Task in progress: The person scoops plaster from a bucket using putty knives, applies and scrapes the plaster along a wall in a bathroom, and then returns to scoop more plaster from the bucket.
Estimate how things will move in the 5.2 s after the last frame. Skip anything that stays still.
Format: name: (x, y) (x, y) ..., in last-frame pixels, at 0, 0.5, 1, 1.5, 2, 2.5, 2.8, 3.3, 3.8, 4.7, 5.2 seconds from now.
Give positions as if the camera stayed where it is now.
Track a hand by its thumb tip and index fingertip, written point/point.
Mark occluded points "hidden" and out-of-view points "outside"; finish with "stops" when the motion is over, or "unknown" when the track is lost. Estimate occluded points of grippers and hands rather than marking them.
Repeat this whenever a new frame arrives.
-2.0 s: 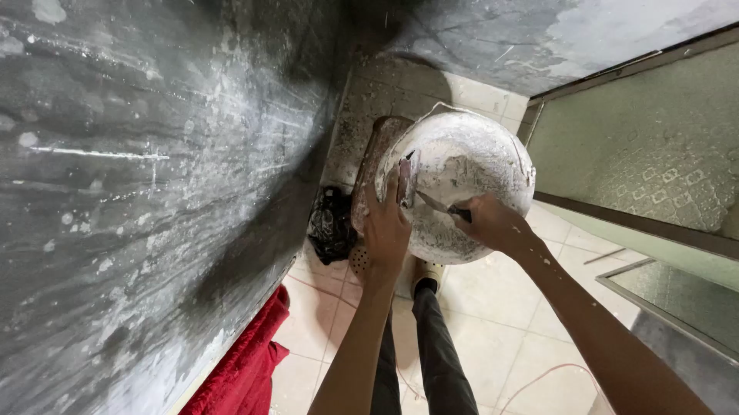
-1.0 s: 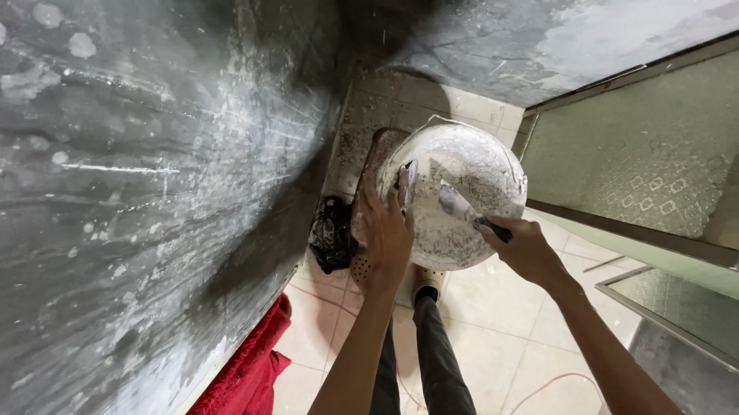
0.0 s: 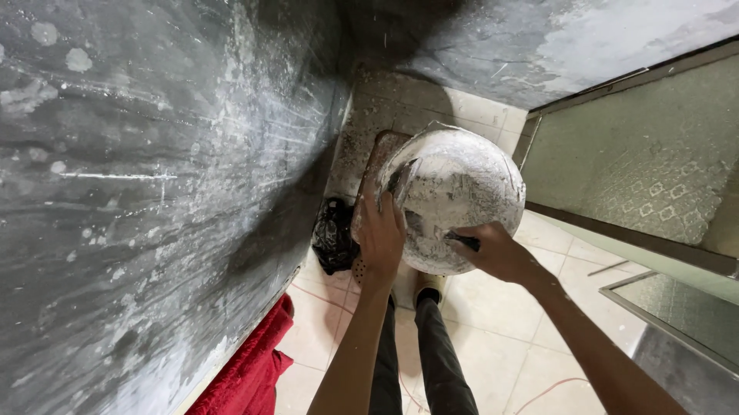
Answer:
maroon plastic scraper: (402, 184) (399, 185) (386, 192) (490, 295) outside outside outside outside outside outside hidden
putty knife with black and yellow handle: (445, 234) (445, 236) (457, 249) (559, 345) outside outside outside outside outside outside hidden
left hand: (394, 204)/(385, 193) (395, 208)/(388, 199) (392, 221)/(385, 206) (465, 302)/(461, 291) outside outside outside outside outside outside unknown
right hand: (453, 245)/(450, 235) (458, 251)/(457, 239) (467, 265)/(460, 273) (568, 378)/(547, 352) outside outside outside outside outside outside unknown

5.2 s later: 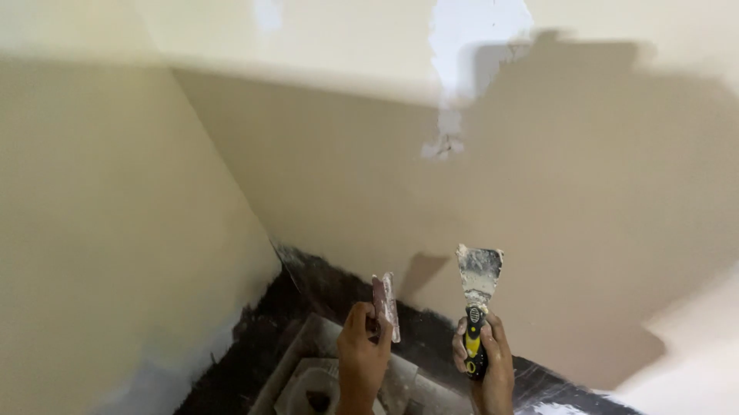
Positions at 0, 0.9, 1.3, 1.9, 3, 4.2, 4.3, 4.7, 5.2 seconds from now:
maroon plastic scraper: (385, 307) (351, 214) (346, 204) (377, 196) (377, 228) (375, 234) (373, 241) (352, 253) (343, 252)
putty knife with black and yellow handle: (477, 304) (450, 202) (453, 211) (446, 204) (433, 269) (443, 280) (436, 280) (402, 294) (391, 310)
left hand: (387, 319)/(375, 316) (343, 229)/(335, 223) (336, 216)/(327, 218) (359, 206)/(339, 200) (360, 231)/(360, 226) (353, 233)/(358, 230) (352, 239)/(355, 237) (333, 252)/(336, 252) (325, 251)/(327, 251)
right hand: (485, 327)/(475, 309) (450, 227)/(453, 205) (445, 243)/(456, 219) (445, 230)/(450, 207) (423, 290)/(444, 267) (418, 290)/(440, 293) (412, 290)/(438, 287) (376, 308)/(404, 304) (365, 326)/(395, 320)

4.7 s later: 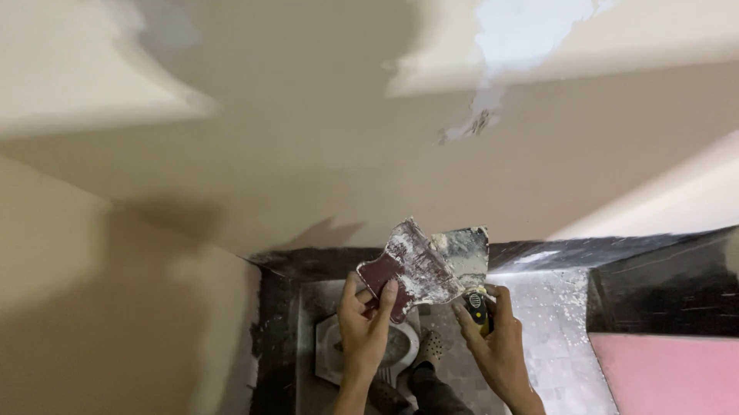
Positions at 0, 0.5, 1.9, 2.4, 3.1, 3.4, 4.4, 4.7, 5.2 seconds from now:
maroon plastic scraper: (405, 270) (401, 276) (403, 252) (401, 241) (420, 250) (402, 225) (363, 167) stops
putty knife with black and yellow handle: (471, 284) (468, 302) (469, 277) (467, 278) (456, 269) (480, 248) (468, 182) (471, 171) (461, 177)
left hand: (391, 282)/(381, 273) (385, 287)/(378, 280) (388, 261)/(377, 253) (387, 256)/(381, 251) (414, 270)/(410, 266) (395, 251)/(388, 242) (357, 193)/(344, 189) stops
right hand: (458, 310)/(476, 290) (456, 331)/(476, 309) (472, 300)/(473, 291) (473, 299)/(471, 292) (454, 292)/(448, 284) (492, 269)/(477, 260) (473, 206)/(486, 188) (469, 194)/(490, 176) (464, 201)/(480, 183)

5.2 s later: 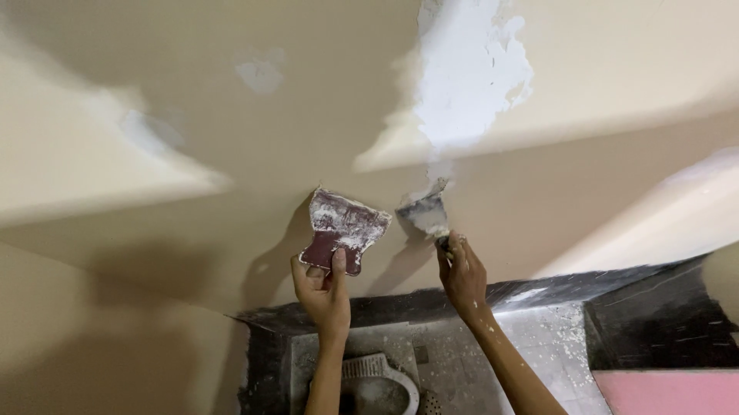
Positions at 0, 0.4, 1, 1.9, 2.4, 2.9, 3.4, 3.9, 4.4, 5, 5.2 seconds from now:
maroon plastic scraper: (342, 231) (346, 240) (348, 249) (371, 297) (367, 310) (358, 321) (382, 326) (389, 323) (397, 319) (404, 314) (399, 307)
putty knife with black and yellow handle: (435, 227) (436, 227) (431, 233) (440, 297) (429, 319) (447, 320) (446, 345) (446, 353) (464, 343) (435, 345) (440, 334)
left hand: (338, 252)/(323, 246) (340, 261)/(324, 252) (340, 271)/(319, 254) (359, 312)/(344, 293) (356, 327)/(347, 316) (344, 342)/(337, 329) (372, 349)/(366, 345) (377, 336)/(366, 327) (385, 334)/(377, 328) (393, 344)/(391, 336) (389, 338)/(384, 334)
right hand: (440, 249)/(452, 232) (442, 247)/(454, 232) (438, 259)/(451, 242) (445, 329)/(457, 305) (447, 357)/(451, 330) (456, 354)/(463, 333) (456, 367)/(436, 359) (458, 377)/(445, 387) (478, 368)/(459, 358) (447, 365)/(433, 380) (451, 351)/(433, 371)

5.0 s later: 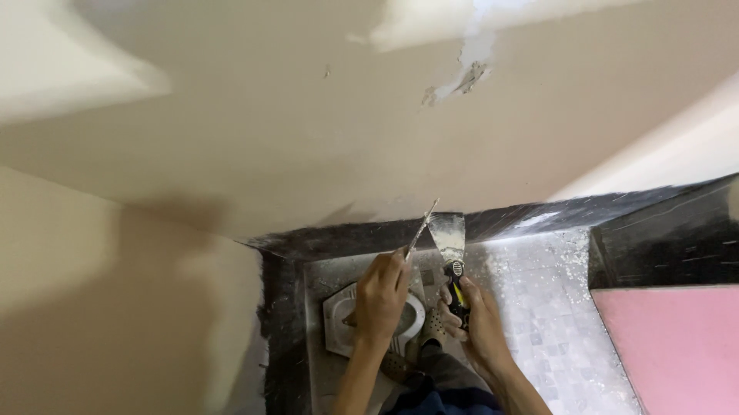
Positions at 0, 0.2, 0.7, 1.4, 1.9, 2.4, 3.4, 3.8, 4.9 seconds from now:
maroon plastic scraper: (419, 233) (415, 225) (361, 151) (357, 137) (359, 139) (362, 145) (374, 148) (396, 181) (392, 222)
putty knife with black and yellow handle: (453, 262) (459, 250) (475, 175) (462, 128) (477, 144) (479, 132) (471, 134) (467, 170) (448, 226)
left hand: (408, 262)/(406, 255) (404, 256)/(400, 252) (355, 175)/(338, 173) (351, 162)/(335, 160) (353, 165)/(337, 164) (356, 169)/(338, 164) (368, 173)/(352, 169) (387, 201)/(355, 176) (385, 239)/(369, 233)
right hand: (465, 280)/(450, 295) (471, 267)/(452, 285) (471, 197)/(488, 173) (474, 151)/(487, 128) (498, 159)/(501, 138) (498, 153)/(506, 135) (484, 159)/(496, 147) (468, 198)/(483, 192) (442, 257)/(455, 250)

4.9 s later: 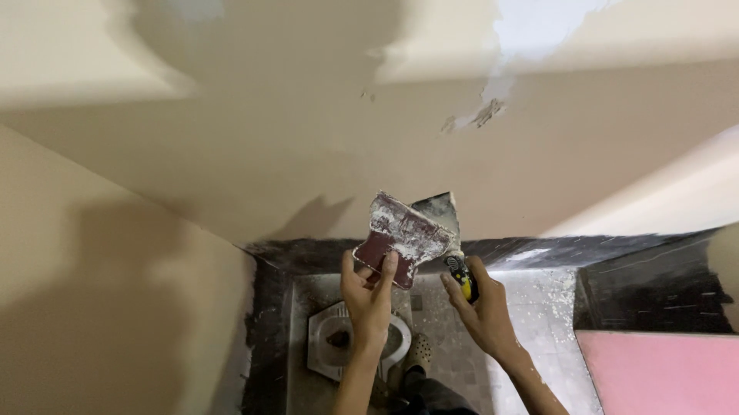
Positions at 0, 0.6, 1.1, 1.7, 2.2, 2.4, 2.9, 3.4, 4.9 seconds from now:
maroon plastic scraper: (400, 239) (389, 259) (380, 242) (403, 225) (365, 167) (367, 162) (360, 167) (370, 167) (442, 234)
putty knife with black and yellow handle: (450, 248) (439, 282) (456, 274) (450, 245) (471, 181) (471, 169) (469, 175) (477, 160) (524, 271)
left hand: (392, 253)/(376, 248) (378, 274)/(369, 265) (372, 268)/(364, 261) (395, 251)/(390, 247) (360, 194)/(345, 185) (363, 188)/(347, 178) (357, 190)/(339, 182) (366, 189)/(347, 180) (434, 247)/(416, 233)
right hand: (443, 277)/(455, 271) (432, 318)/(441, 305) (458, 304)/(448, 303) (449, 274)/(436, 268) (472, 206)/(491, 189) (475, 196)/(492, 181) (472, 194)/(492, 181) (479, 188)/(498, 181) (514, 295)/(534, 287)

